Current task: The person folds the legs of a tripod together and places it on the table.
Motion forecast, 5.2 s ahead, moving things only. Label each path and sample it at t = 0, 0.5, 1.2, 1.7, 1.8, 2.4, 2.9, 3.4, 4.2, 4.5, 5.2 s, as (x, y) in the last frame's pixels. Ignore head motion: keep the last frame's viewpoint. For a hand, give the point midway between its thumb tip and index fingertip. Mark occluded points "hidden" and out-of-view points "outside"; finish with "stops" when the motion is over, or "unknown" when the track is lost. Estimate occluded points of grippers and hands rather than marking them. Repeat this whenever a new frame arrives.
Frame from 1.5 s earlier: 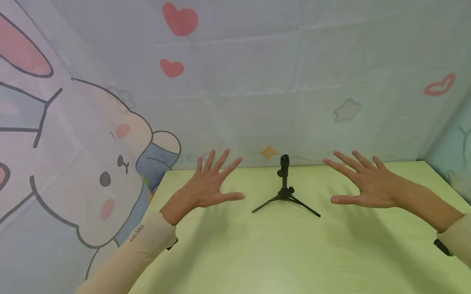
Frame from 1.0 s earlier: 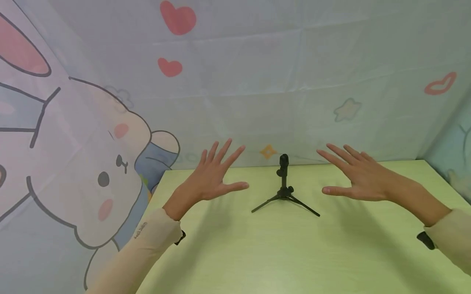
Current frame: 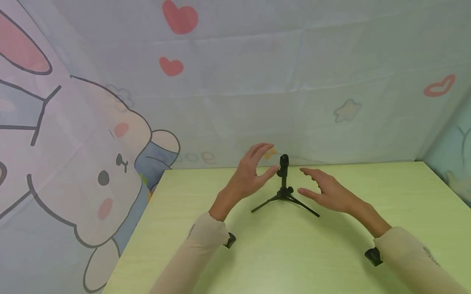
left hand: (272, 157) (282, 161) stops
right hand: (294, 178) (288, 194) (288, 197) (287, 197) (286, 196) (287, 197) (288, 198) (288, 197) (287, 188) stops

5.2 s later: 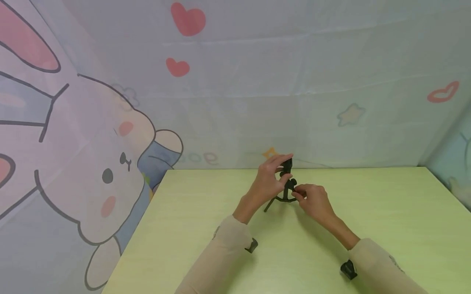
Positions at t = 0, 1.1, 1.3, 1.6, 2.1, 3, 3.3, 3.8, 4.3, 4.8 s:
right hand: (288, 189) (287, 187) (286, 187) (286, 187) (287, 190) (285, 189) (285, 191) (291, 200) stops

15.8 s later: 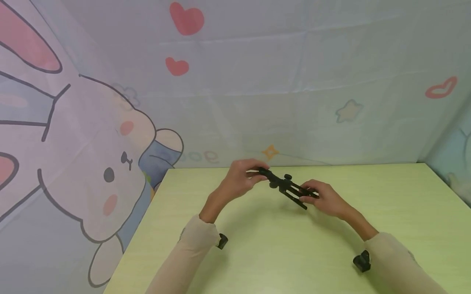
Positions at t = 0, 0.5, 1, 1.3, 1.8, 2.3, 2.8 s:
black mini tripod: (283, 185) (282, 191) (280, 196) (280, 199) stops
left hand: (264, 174) (258, 186) (256, 194) (255, 197) stops

